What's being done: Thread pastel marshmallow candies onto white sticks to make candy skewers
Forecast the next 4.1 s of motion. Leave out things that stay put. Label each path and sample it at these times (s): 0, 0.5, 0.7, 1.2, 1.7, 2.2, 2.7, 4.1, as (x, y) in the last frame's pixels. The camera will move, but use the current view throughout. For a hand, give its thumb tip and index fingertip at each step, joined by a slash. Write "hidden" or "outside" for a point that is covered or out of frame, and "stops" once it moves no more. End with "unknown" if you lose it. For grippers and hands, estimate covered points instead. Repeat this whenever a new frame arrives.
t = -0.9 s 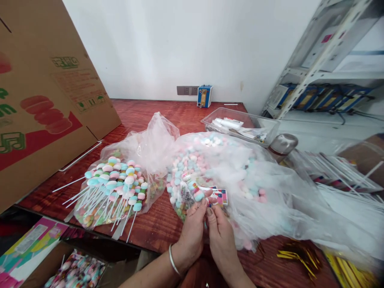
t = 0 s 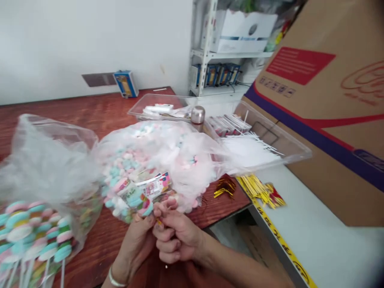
marshmallow skewer in clear wrapper: (139, 201) (164, 191) (161, 189) (169, 198) (169, 210) (174, 203) (157, 203) (159, 185)
gold twist tie: hidden hidden hidden hidden hidden hidden (202, 205) (156, 202)
left hand: (158, 212)/(160, 215) (164, 206)/(162, 216) (159, 206)/(162, 210) (151, 209)/(156, 208) (166, 220)/(174, 211) (163, 216)/(170, 211) (137, 220)/(142, 218) (149, 205)/(151, 204)
right hand: (158, 212)/(155, 230) (212, 206)/(211, 207) (206, 205)/(207, 207) (212, 205)/(212, 211) (178, 210)/(170, 204) (183, 201)/(183, 207) (187, 227)/(187, 227) (155, 206)/(155, 210)

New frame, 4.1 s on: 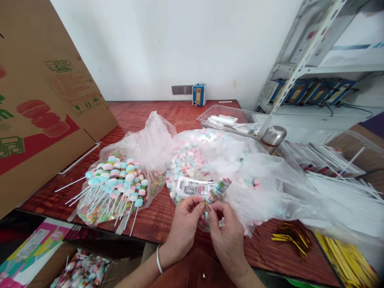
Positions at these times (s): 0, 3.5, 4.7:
clear printed candy wrapper: hidden (226, 214) (173, 200)
left hand: (206, 203)/(207, 204) (117, 237)/(117, 223) (173, 195)/(172, 188)
right hand: (212, 208)/(210, 211) (211, 218)/(208, 222) (186, 203)/(188, 198)

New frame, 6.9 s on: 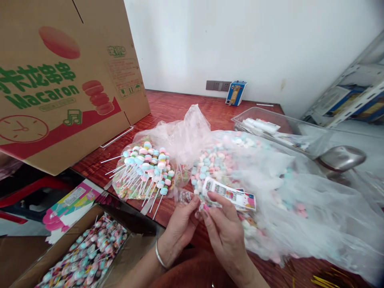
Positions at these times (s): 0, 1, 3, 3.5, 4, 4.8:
clear printed candy wrapper: (193, 201) (195, 200) (162, 185) (175, 186) (186, 187) (198, 187)
left hand: (201, 197)/(200, 197) (197, 196)/(195, 196) (165, 178)/(162, 176) (181, 179)/(180, 178) (194, 182)/(192, 181) (204, 180)/(209, 182)

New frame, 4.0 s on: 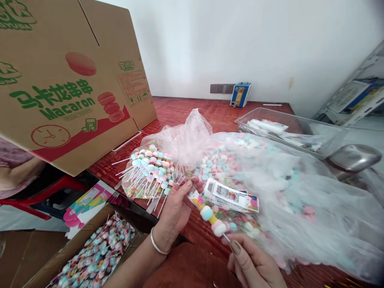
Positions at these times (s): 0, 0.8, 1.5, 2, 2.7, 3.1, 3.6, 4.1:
pastel marshmallow skewer: (207, 214) (212, 211) (210, 207) (210, 204) (213, 200) (215, 197) (216, 201) (221, 195)
clear printed candy wrapper: (186, 186) (197, 186) (198, 188) (199, 188) (206, 191) (212, 193) (213, 195) (219, 193)
left hand: (193, 181)/(192, 181) (204, 181)/(209, 183) (208, 182)/(208, 186) (197, 178)/(206, 185) (212, 182)/(216, 190) (228, 194)/(228, 206) (227, 190)/(224, 200) (234, 206)/(241, 206)
right hand: (230, 242)/(220, 246) (229, 233)/(220, 240) (224, 231)/(218, 223) (225, 227)/(220, 239) (225, 221)/(220, 225) (228, 220)/(220, 219) (225, 219)/(219, 223) (230, 217)/(222, 219)

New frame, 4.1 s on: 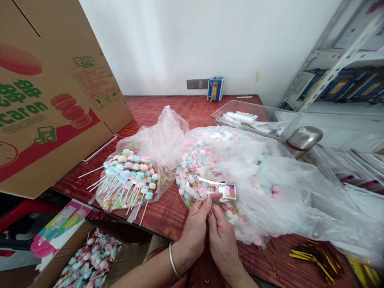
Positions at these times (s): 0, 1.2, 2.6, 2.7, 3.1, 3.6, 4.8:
pastel marshmallow skewer: (200, 190) (199, 191) (210, 215) (217, 210) (211, 191) (205, 187) hidden
clear printed candy wrapper: (198, 188) (198, 187) (212, 215) (219, 210) (213, 189) (208, 185) hidden
left hand: (212, 199)/(218, 197) (207, 209)/(207, 205) (197, 219)/(204, 222) (199, 219)/(206, 213) (198, 202)/(199, 203) (194, 204)/(197, 200) (142, 193)/(189, 197)
right hand: (210, 210)/(203, 213) (210, 215)/(205, 219) (214, 216)/(213, 226) (209, 219)/(205, 223) (201, 211)/(199, 208) (199, 204)/(197, 207) unknown

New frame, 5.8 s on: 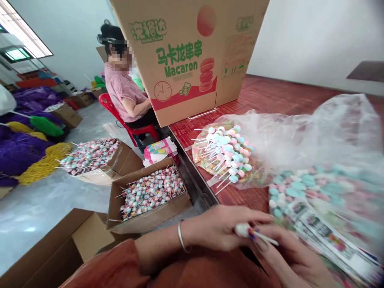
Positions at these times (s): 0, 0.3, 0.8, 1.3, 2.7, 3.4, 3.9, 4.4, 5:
pastel marshmallow skewer: (245, 230) (156, 178) hidden hidden hidden hidden hidden hidden hidden
clear printed candy wrapper: (243, 230) (156, 178) hidden hidden hidden hidden hidden hidden hidden
clear printed candy wrapper: (333, 238) (333, 238) (333, 238) (333, 238) (337, 236) (341, 235) outside (353, 236) (331, 222)
left hand: (261, 238)/(282, 221) (162, 181)/(161, 171) (261, 252)/(267, 248) outside (331, 218)/(313, 223) (316, 205)/(293, 187) outside (367, 236)/(342, 234) (329, 204)/(306, 204)
right hand: (257, 245)/(250, 238) (321, 245)/(300, 236) outside (381, 278)/outside outside/(359, 251) outside outside outside/(375, 279) outside

